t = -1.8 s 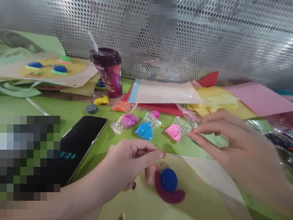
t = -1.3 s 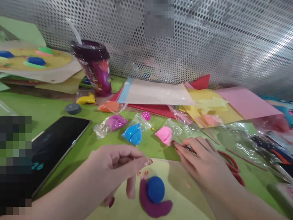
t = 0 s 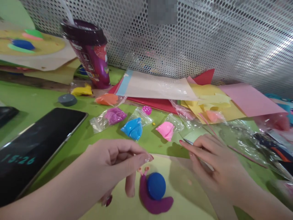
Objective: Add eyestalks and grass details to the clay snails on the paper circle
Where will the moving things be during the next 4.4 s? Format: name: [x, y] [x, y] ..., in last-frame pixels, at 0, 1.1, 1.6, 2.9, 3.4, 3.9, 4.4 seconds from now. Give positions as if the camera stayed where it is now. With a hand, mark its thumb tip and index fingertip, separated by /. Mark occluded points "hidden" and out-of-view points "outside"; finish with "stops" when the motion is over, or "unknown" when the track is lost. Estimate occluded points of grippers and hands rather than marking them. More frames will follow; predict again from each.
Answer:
left hand: [153, 153]/[149, 167] [153, 152]/[149, 167] [153, 154]/[149, 167] [152, 154]/[148, 165] [149, 154]/[150, 164] [149, 155]/[149, 165] [147, 157]/[150, 165]
right hand: [194, 152]/[181, 149] [189, 153]/[185, 155] [186, 145]/[182, 147] [185, 148]/[180, 150] [181, 149]/[176, 151] [166, 149]/[161, 150] [165, 148]/[161, 149]

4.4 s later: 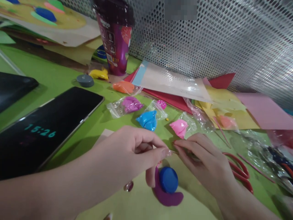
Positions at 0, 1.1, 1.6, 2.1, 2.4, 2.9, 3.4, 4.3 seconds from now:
left hand: [167, 152]/[168, 160] [167, 150]/[169, 158] [165, 147]/[163, 152] [174, 162]/[180, 166] [179, 166]/[178, 172] [179, 162]/[175, 168] [162, 123]/[158, 148] [162, 122]/[161, 150]
right hand: [179, 146]/[176, 146] [178, 147]/[175, 145] [179, 149]/[176, 146] [199, 168]/[190, 164] [203, 182]/[189, 166] [195, 180]/[187, 167] [181, 177]/[170, 169] [174, 188]/[157, 176]

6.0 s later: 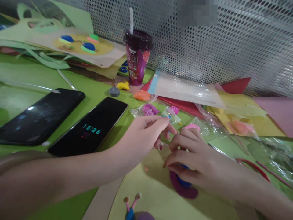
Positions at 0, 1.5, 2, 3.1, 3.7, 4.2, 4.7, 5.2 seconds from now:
tiny yellow clay piece: hidden [192, 149] [191, 148] [191, 145] [193, 144] [192, 141] [178, 163] [172, 169]
left hand: [171, 117]/[174, 135] [189, 147]/[185, 154] [194, 148]/[188, 153] [192, 141]/[189, 161] [191, 145]/[187, 155] [189, 145]/[187, 155] [176, 123]/[179, 135] [175, 127]/[178, 138]
right hand: [172, 164]/[169, 169] [204, 150]/[201, 154] [204, 147]/[201, 152] [203, 142]/[193, 144] [203, 142]/[193, 145] [201, 142]/[193, 145] [186, 160]/[183, 167] [181, 171]/[174, 172]

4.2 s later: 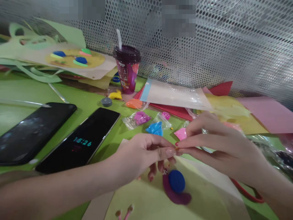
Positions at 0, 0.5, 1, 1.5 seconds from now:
tiny yellow clay piece: [177, 145] [168, 168] [164, 175] [164, 174]
left hand: [176, 149]/[175, 160] [163, 129]/[167, 140] [163, 132]/[167, 144] [162, 133]/[166, 145]
right hand: [184, 146]/[179, 149] [175, 164]/[172, 171] [172, 175]/[165, 177] [171, 178]/[166, 177]

